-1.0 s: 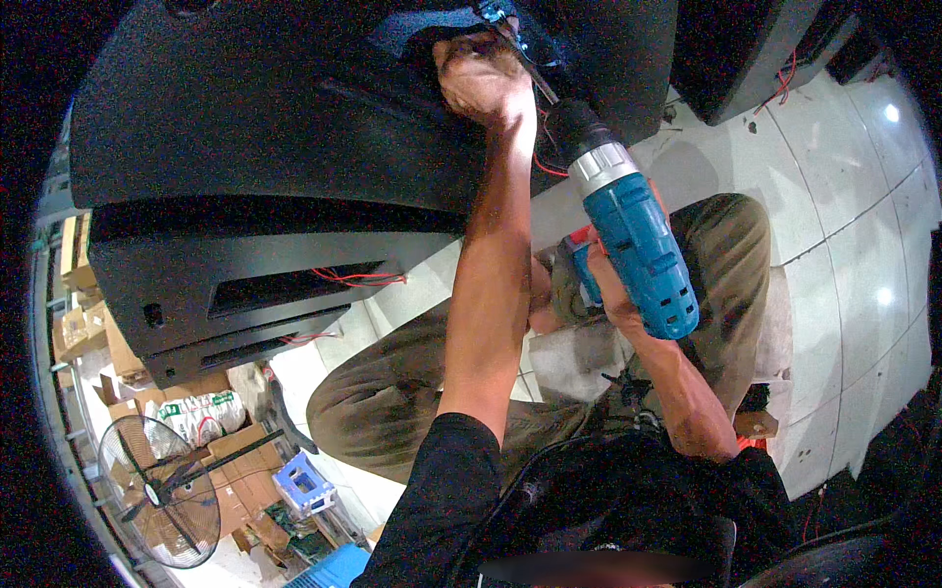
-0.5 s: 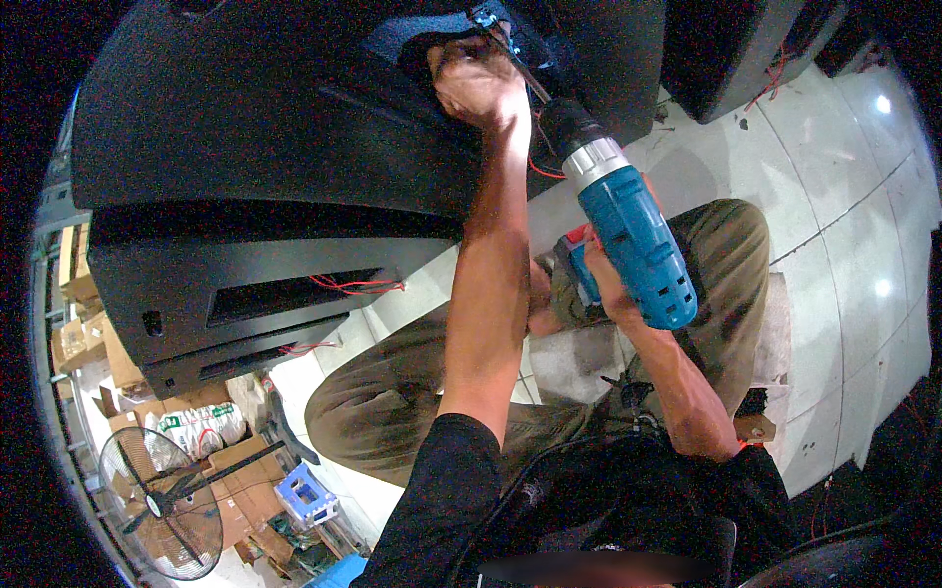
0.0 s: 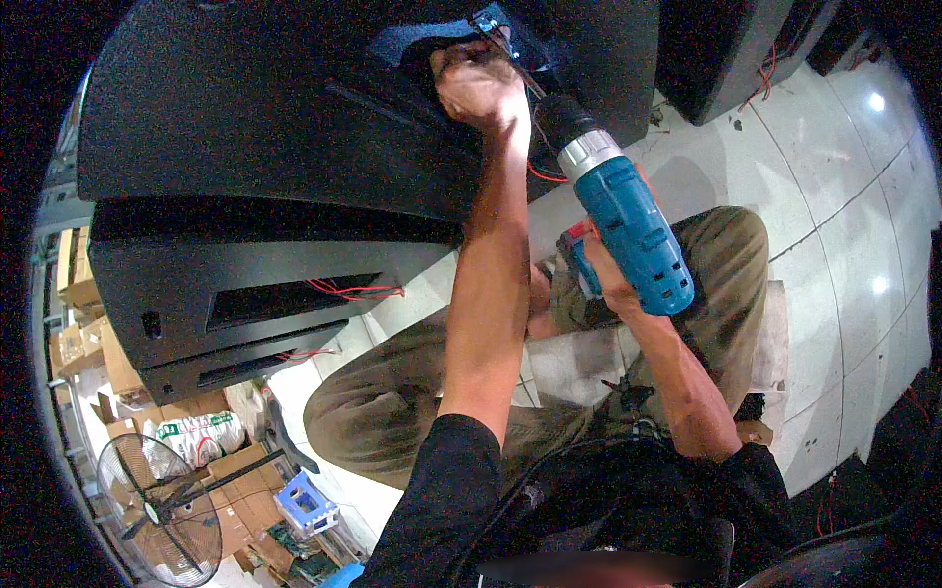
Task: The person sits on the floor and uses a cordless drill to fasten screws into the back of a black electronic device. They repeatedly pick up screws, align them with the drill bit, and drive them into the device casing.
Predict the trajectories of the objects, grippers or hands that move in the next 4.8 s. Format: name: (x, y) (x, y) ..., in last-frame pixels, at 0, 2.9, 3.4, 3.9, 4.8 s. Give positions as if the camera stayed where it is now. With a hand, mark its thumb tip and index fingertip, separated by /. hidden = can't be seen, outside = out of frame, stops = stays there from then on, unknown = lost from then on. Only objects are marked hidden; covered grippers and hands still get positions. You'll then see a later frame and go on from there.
blue cordless drill: (618, 212) (688, 309) (704, 330) (698, 340) (755, 363)
black speaker cabinet with red wires: (361, 115) hidden hidden (344, 129) outside
right hand: (585, 233)/(612, 174) (656, 372)/(640, 370) (671, 388)/(660, 357) (658, 399)/(642, 360) (689, 423)/(676, 379)

